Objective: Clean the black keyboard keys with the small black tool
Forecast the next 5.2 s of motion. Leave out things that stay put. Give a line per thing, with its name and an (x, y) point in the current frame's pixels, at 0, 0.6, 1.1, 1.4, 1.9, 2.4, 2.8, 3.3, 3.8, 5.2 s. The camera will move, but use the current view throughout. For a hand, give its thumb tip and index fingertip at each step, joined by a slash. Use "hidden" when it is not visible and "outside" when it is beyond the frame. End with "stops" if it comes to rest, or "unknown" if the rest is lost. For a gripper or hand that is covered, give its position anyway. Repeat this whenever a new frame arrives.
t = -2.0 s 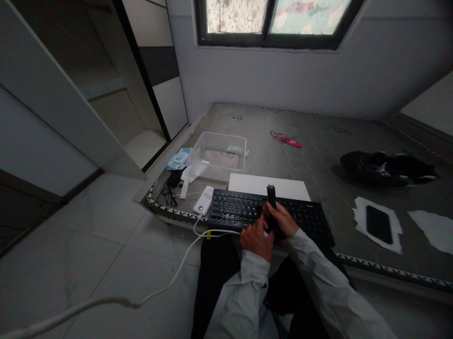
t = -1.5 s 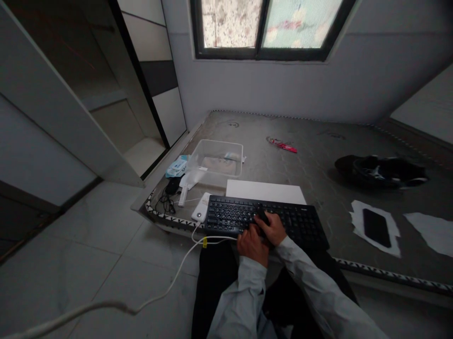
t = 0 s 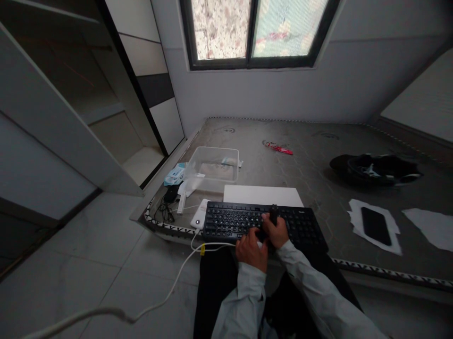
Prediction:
small black cleaning tool: (273, 218) (289, 210) (308, 217) (302, 216) (294, 215) (293, 216) (289, 220) (288, 221) (287, 220) (278, 218)
left hand: (265, 239)/(258, 231) (269, 239)/(260, 232) (271, 237)/(267, 227) stops
right hand: (263, 215)/(268, 228) (282, 204)/(284, 217) (305, 214)/(299, 223) (306, 212)/(296, 219) (294, 214)/(284, 217) (291, 215)/(283, 217) (284, 221)/(278, 220) (285, 221)/(281, 219) (280, 222)/(278, 219) (277, 228)/(271, 217)

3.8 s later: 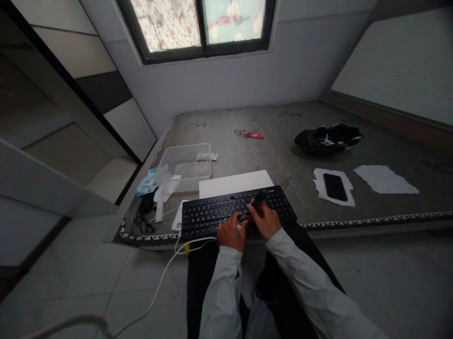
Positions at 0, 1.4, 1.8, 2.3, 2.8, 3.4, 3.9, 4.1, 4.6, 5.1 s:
small black cleaning tool: (256, 204) (249, 204) (245, 199) (253, 203) (255, 207) (255, 206) (250, 208) (249, 209) (246, 200) (241, 200)
right hand: (249, 207)/(249, 205) (249, 213)/(243, 204) (248, 211)/(240, 203) (249, 217)/(247, 210) (249, 219)/(248, 211) (248, 217)/(248, 210) (248, 217)/(246, 210) (248, 217)/(245, 211) (247, 214)/(242, 204) (246, 214)/(238, 204)

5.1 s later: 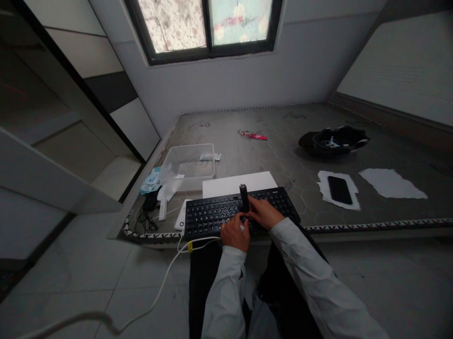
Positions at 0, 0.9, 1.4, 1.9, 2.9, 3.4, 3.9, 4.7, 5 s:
small black cleaning tool: (245, 201) (245, 199) (249, 201) (250, 200) (254, 209) (254, 200) (252, 205) (259, 200) (257, 201)
right hand: (249, 214)/(242, 204) (241, 201)/(238, 203) (242, 201)/(240, 204) (243, 199)/(242, 207) (259, 198)/(256, 206) (250, 196)/(249, 206) (247, 204)/(246, 213) (264, 192)/(259, 200) (259, 193)/(256, 201)

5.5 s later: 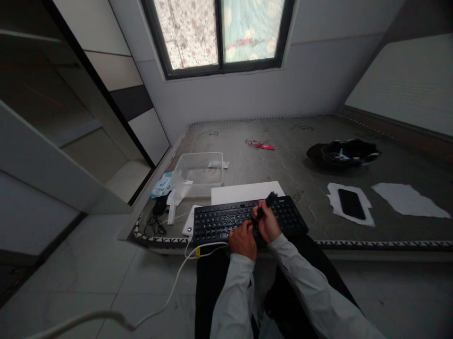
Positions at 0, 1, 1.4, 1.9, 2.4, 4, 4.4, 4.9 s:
small black cleaning tool: (264, 207) (260, 204) (264, 208) (263, 207) (257, 206) hidden (257, 211) (255, 209)

